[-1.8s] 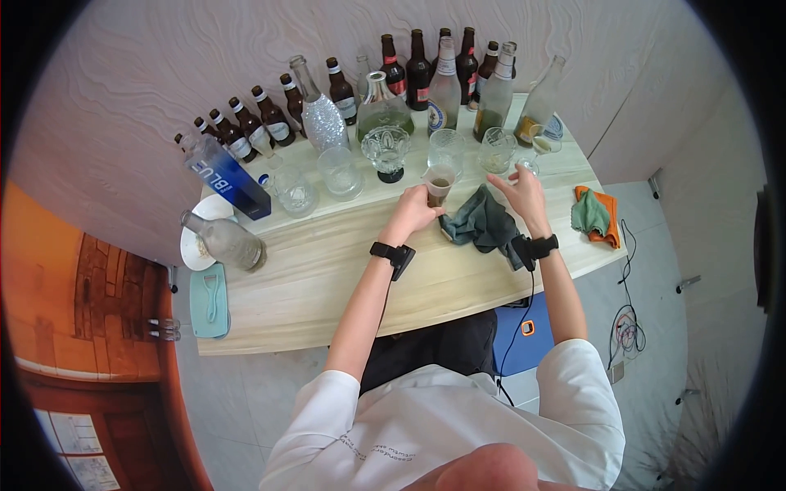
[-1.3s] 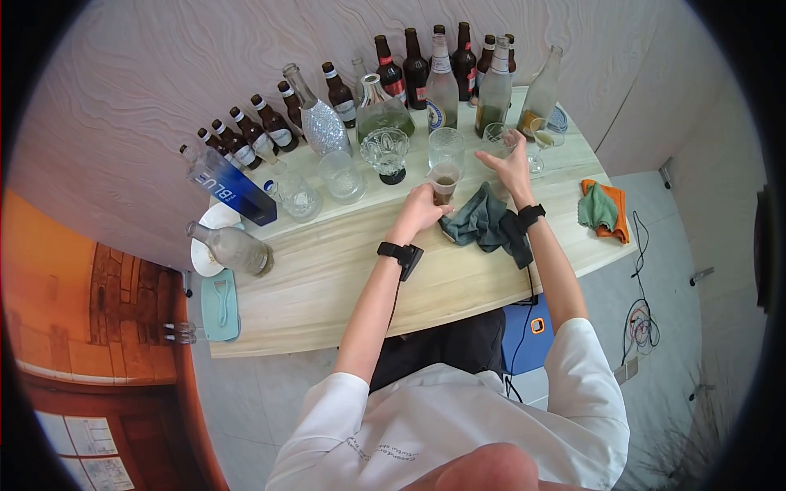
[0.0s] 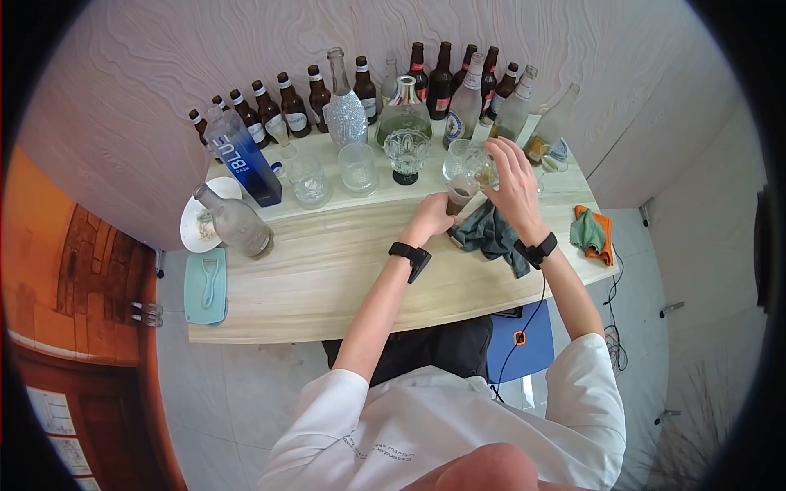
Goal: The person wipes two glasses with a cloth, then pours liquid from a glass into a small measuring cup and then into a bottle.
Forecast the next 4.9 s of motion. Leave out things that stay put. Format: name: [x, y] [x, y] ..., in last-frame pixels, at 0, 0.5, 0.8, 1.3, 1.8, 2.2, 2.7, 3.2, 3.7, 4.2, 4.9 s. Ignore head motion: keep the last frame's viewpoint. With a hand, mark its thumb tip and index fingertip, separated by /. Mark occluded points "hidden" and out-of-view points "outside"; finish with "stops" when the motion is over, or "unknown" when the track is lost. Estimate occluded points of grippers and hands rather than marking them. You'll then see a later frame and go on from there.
patterned glass tumbler: [483, 167] [471, 173] [468, 174] [478, 169] [518, 159] [511, 165] stops
stemmed cocktail glass: [551, 160] [551, 160] [551, 160] [551, 160] [551, 160] [551, 160] [551, 160] [551, 161] [564, 155] [526, 169] [480, 188]
right hand: [493, 183]/[488, 145] [490, 170]/[478, 146] [490, 172]/[471, 149] [492, 177]/[488, 143] [503, 167]/[528, 147] [495, 168]/[521, 156] [527, 186]/[538, 189] [537, 167]/[537, 165] [554, 158]/[553, 157] [515, 183]/[513, 176] [493, 195]/[492, 184]

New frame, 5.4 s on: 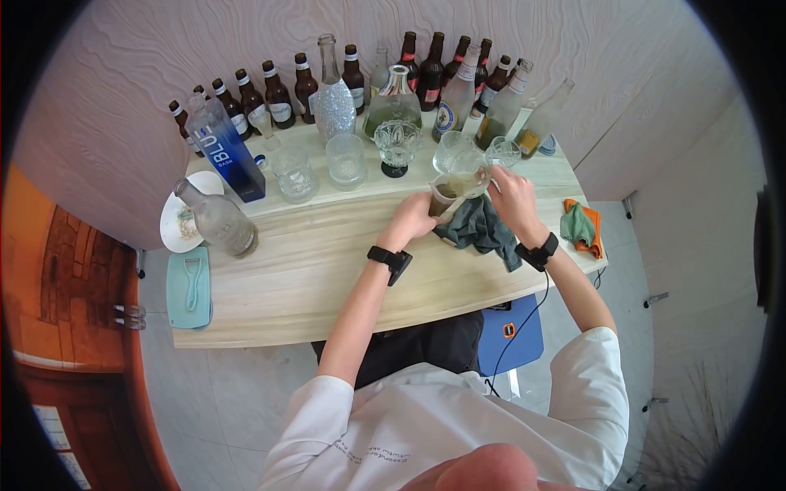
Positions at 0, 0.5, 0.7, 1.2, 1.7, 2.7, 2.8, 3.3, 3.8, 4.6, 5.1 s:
small plastic measuring cup: [443, 196] [446, 196] [446, 195] [445, 196] [445, 197] [428, 203] [424, 203] [408, 205] [353, 196] [288, 209] [229, 149]
stemmed cocktail glass: [465, 179] [467, 173] [467, 173] [459, 170] [462, 169] [552, 153] [548, 155] [538, 162] stops
left hand: [441, 219]/[439, 202] [441, 220]/[437, 201] [441, 219]/[439, 203] [441, 219]/[439, 204] [442, 219]/[440, 204] [429, 226]/[428, 214] [428, 227]/[426, 216] [413, 230]/[410, 216] [361, 223]/[356, 206] [299, 238]/[292, 216] [228, 232]/[217, 221]
right hand: [489, 181]/[489, 176] [491, 175]/[490, 172] [493, 173]/[490, 167] [492, 161]/[487, 150] [486, 171]/[483, 164] [538, 159]/[538, 161] [532, 161]/[532, 164] [526, 180]/[546, 172] [380, 219]/[397, 173] [278, 232]/[280, 207] [229, 175]/[228, 154]

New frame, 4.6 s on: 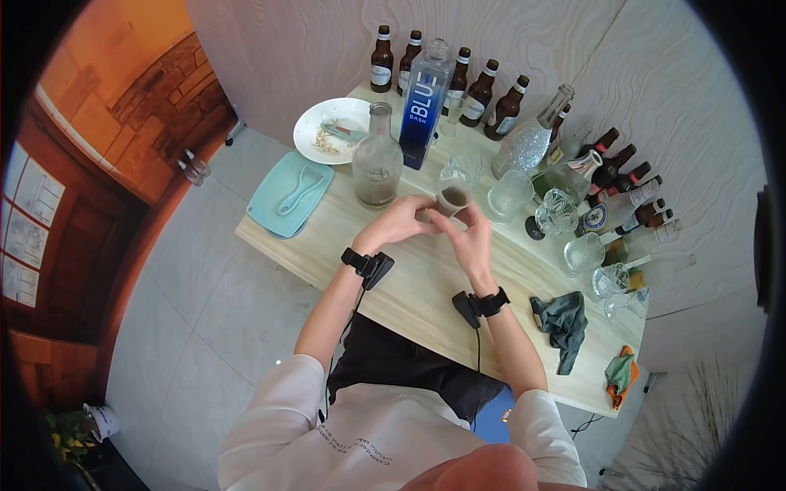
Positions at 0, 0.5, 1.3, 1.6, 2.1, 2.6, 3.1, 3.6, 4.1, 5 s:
small plastic measuring cup: [448, 203] [455, 119] [461, 130] [526, 181] [542, 216] [532, 214] [531, 211] stops
frosted clear glass bottle: [377, 163] [377, 163] [405, 185] [443, 217] [465, 243] stops
left hand: [437, 232]/[441, 208] [403, 186]/[393, 168] [423, 156]/[417, 146] [472, 197]/[464, 182] [496, 227]/[489, 215] stops
right hand: [432, 217]/[445, 196] [441, 140]/[448, 120] [450, 153]/[452, 128] [512, 202]/[519, 169] [530, 239]/[545, 202] [527, 238]/[540, 202] [537, 235]/[547, 195] [541, 233]/[548, 193] [544, 233]/[550, 190] unknown

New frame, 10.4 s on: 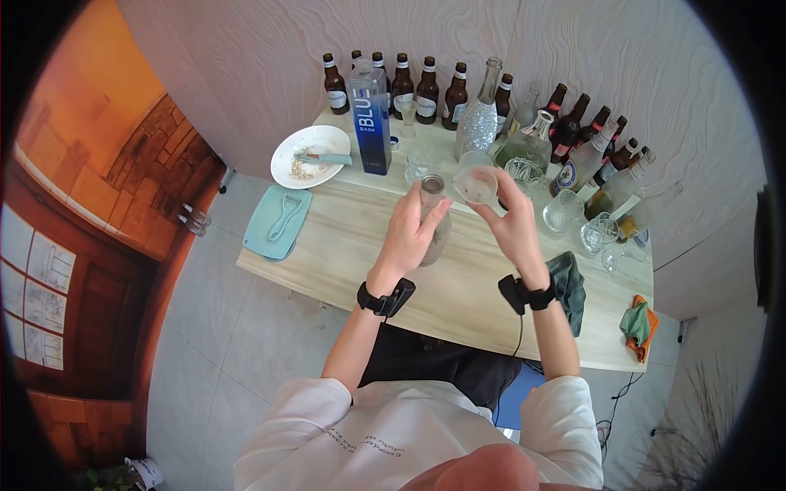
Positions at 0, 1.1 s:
small plastic measuring cup: [476, 187] [359, 202]
frosted clear glass bottle: [432, 227] [336, 170]
left hand: [445, 200]/[438, 191] [337, 143]/[336, 136]
right hand: [471, 204]/[480, 171] [351, 223]/[358, 202]

